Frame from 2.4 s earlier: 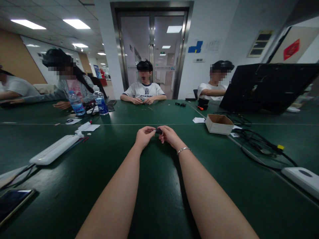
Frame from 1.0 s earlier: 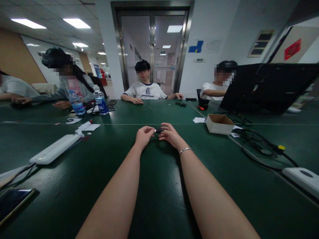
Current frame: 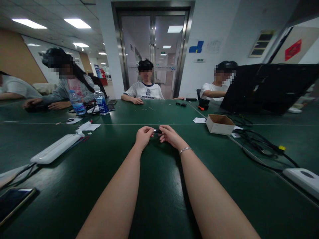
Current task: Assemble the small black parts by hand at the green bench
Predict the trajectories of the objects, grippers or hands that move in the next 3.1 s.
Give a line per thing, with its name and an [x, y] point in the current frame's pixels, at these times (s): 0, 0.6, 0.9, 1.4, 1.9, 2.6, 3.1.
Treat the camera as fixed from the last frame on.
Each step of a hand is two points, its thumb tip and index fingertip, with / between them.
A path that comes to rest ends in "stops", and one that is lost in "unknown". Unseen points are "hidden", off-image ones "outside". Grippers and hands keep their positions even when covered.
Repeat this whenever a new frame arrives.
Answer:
small black plastic housing: [159, 131] [159, 132] [158, 131] [158, 131] [159, 133] [159, 133] [151, 136]
left hand: [154, 129]/[153, 130] [158, 130]/[156, 130] [156, 129]/[155, 130] [156, 128]/[154, 130] [154, 129]/[154, 137] [154, 129]/[153, 133] [150, 128]/[145, 134]
right hand: [159, 129]/[159, 127] [159, 132]/[158, 128] [158, 132]/[157, 128] [158, 131]/[157, 130] [158, 137]/[156, 131] [157, 138]/[156, 132] [147, 141]/[149, 136]

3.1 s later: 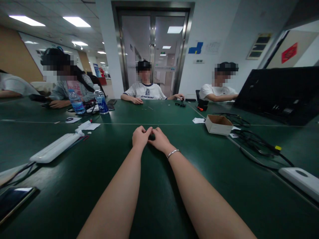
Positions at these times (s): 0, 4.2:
left hand: [150, 127]/[145, 134] [157, 133]/[157, 131]

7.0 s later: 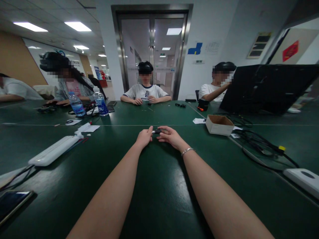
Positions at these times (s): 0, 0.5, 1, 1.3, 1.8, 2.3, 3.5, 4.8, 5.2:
left hand: [152, 126]/[152, 138] [151, 127]/[152, 138] [151, 128]/[152, 139] [150, 130]/[152, 139] [155, 128]/[155, 138] [157, 132]/[157, 130] [156, 129]/[154, 137] stops
right hand: [159, 135]/[159, 129] [159, 136]/[159, 129] [159, 137]/[159, 129] [159, 137]/[158, 130] [160, 131]/[160, 131] [161, 128]/[162, 131] [159, 135]/[159, 130] [160, 132]/[160, 128] [160, 132]/[159, 128]

